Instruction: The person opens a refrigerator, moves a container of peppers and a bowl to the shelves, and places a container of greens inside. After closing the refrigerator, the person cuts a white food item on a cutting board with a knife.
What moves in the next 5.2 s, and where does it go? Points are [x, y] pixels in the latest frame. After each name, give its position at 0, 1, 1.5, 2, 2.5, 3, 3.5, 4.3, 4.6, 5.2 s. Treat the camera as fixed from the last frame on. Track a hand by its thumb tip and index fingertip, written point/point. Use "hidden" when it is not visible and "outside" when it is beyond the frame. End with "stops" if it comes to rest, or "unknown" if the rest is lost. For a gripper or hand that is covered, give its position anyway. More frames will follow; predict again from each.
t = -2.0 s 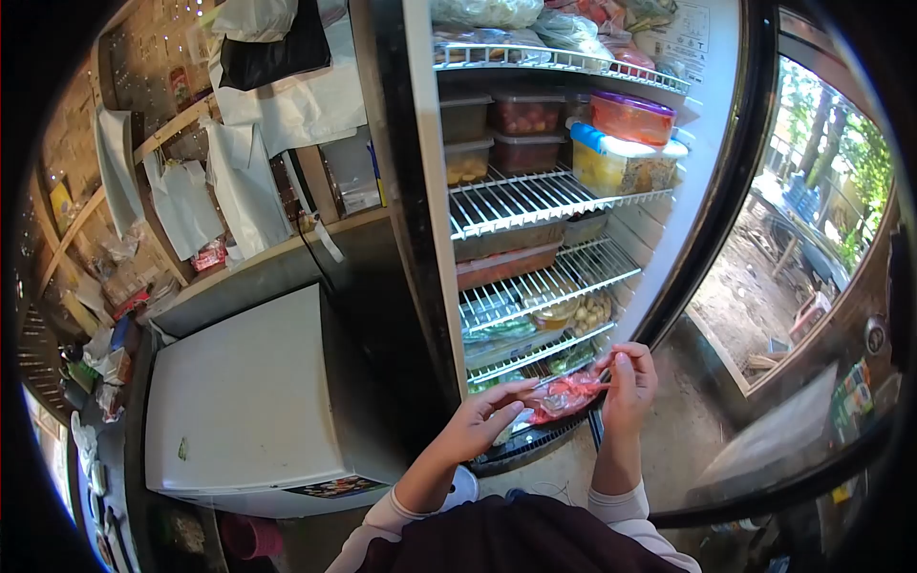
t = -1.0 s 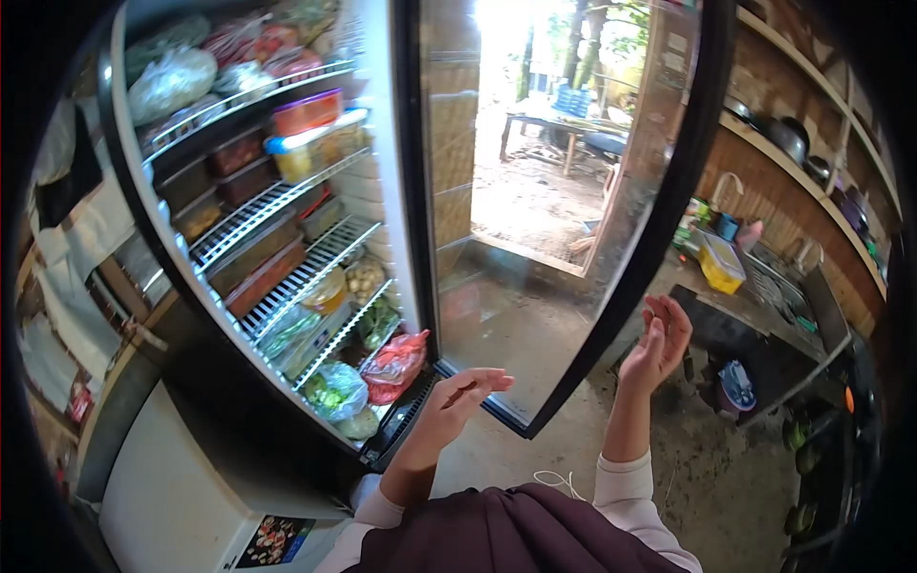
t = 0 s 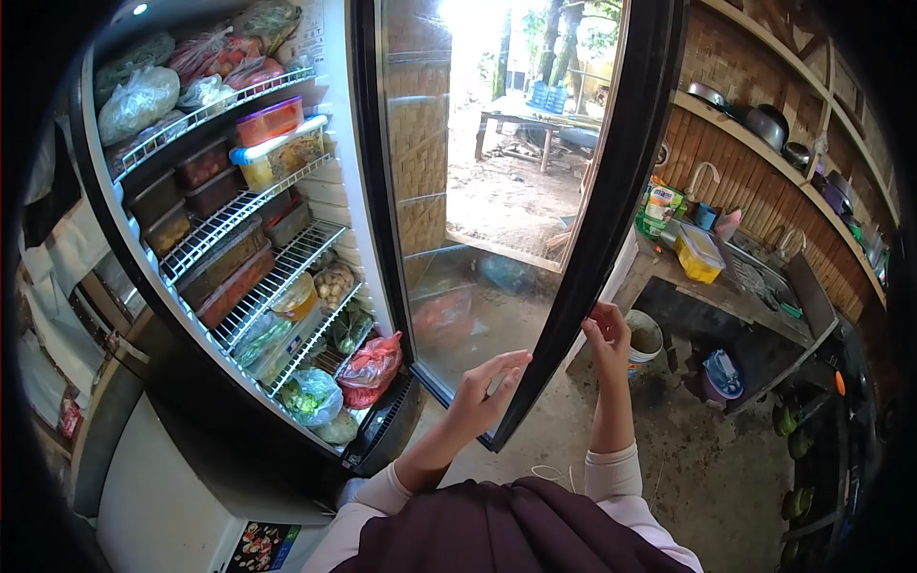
glass refrigerator door with black frame: [509, 215] [344, 223] [293, 238] [274, 232] [270, 233] [267, 239] [268, 253] [268, 253] [268, 253] hidden
left hand: [515, 377]/[527, 356] [371, 412]/[324, 402] [262, 397]/[224, 379] [212, 369]/[188, 351] [207, 362]/[187, 345] [203, 367]/[183, 347] [231, 417]/[235, 411] [323, 522]/[325, 511] outside unknown
right hand: [579, 321]/[590, 300] [365, 399]/[382, 334] [248, 395]/[245, 335] [202, 368]/[194, 313] [194, 361]/[187, 312] [197, 363]/[185, 312] [249, 426]/[226, 408] [320, 514]/[310, 511] outside unknown

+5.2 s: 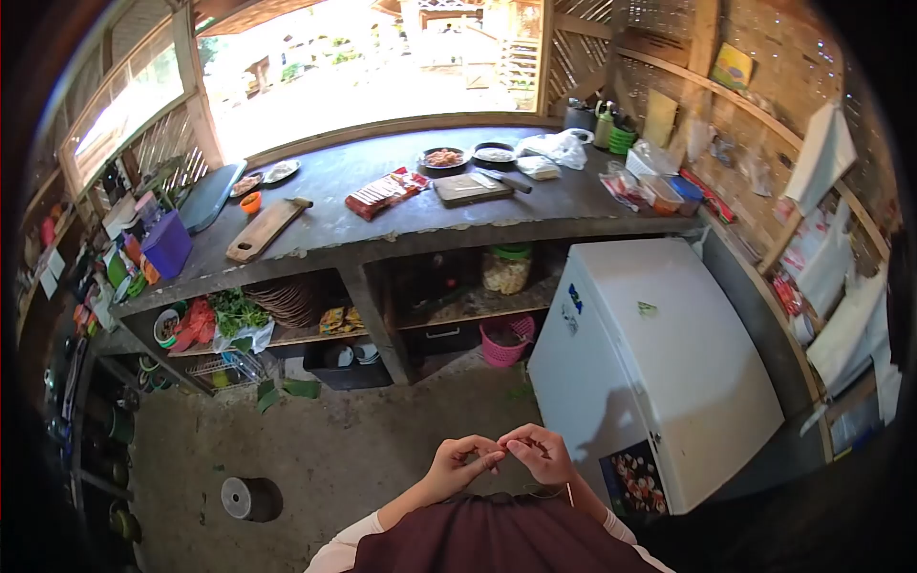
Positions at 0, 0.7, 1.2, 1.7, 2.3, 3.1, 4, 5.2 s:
bunch of white food strips: [483, 182] [483, 182] [483, 182] [483, 182] [483, 182] [480, 187] [444, 187] [444, 187]
left hand: [498, 456]/[502, 453] [546, 289]/[546, 289] [500, 223]/[509, 230] [481, 183]/[487, 182] [480, 185]/[492, 174] [478, 181]/[477, 181] [474, 189]/[477, 185] [480, 184]/[480, 176]
right hand: [513, 444]/[503, 440] [551, 270]/[544, 270] [519, 219]/[514, 219] [504, 181]/[501, 180] [516, 160]/[518, 164] [505, 173]/[505, 170] [508, 174]/[502, 164] [506, 176]/[496, 169]

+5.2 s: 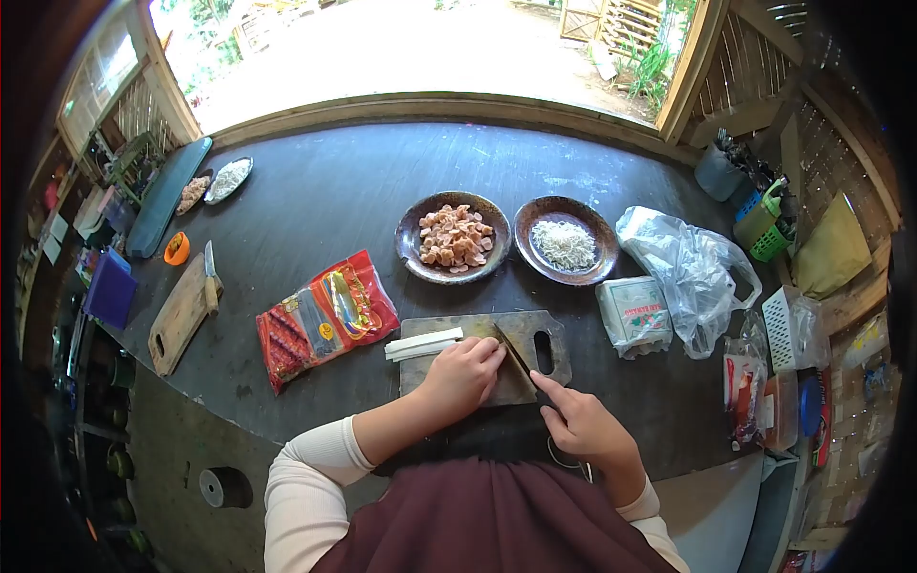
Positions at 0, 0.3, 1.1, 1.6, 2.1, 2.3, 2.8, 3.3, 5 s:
right hand: [547, 411]/[537, 372] [547, 410]/[536, 374] [546, 419]/[540, 385] [538, 425]/[537, 390] [538, 425]/[535, 390] [537, 425]/[534, 389] [537, 422]/[533, 389] [531, 428]/[534, 384] [536, 424]/[542, 397]

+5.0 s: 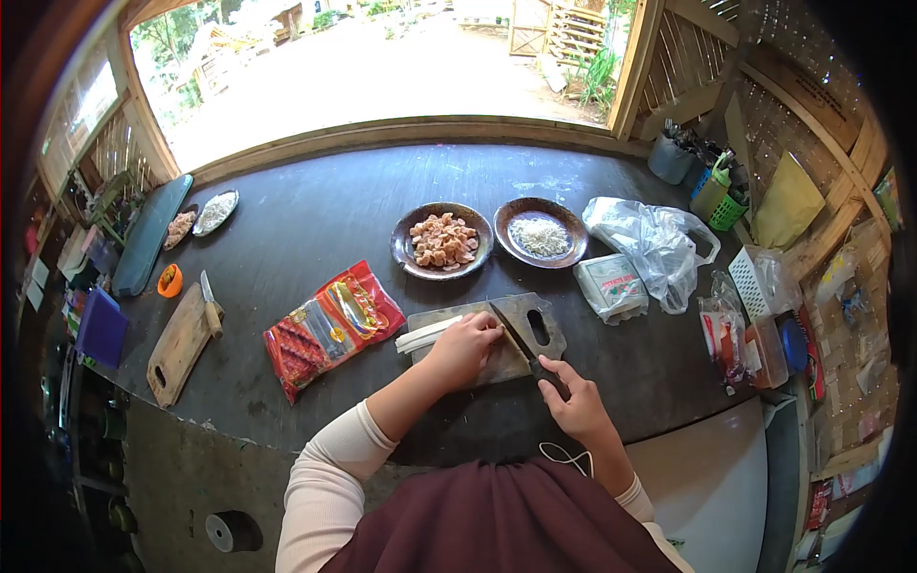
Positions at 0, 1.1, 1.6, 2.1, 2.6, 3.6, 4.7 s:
large black-handled kitchen knife: [526, 352] [523, 349] [522, 352] [528, 355] [536, 376] stops
right hand: [545, 383]/[545, 359] [540, 382]/[541, 358] [538, 383]/[538, 356] [550, 393]/[547, 370] [554, 415]/[551, 387] stops

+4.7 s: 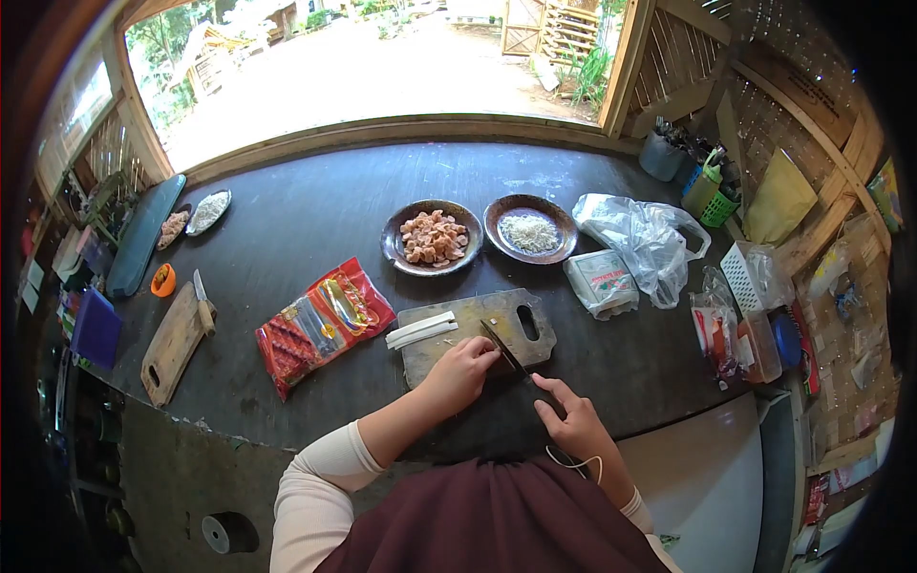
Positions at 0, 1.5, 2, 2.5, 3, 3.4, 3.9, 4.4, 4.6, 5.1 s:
large black-handled kitchen knife: [520, 367] [519, 367] [515, 359] [534, 386] [528, 376] [527, 375] [528, 374] [526, 371] [526, 371] [539, 389]
right hand: [542, 405]/[537, 378] [540, 403]/[537, 375] [533, 396]/[530, 369] [552, 421]/[549, 394] [550, 413]/[546, 386] [548, 413]/[546, 385] [548, 411]/[545, 385] [547, 409]/[543, 380] [548, 409]/[545, 381] [559, 424]/[558, 396]

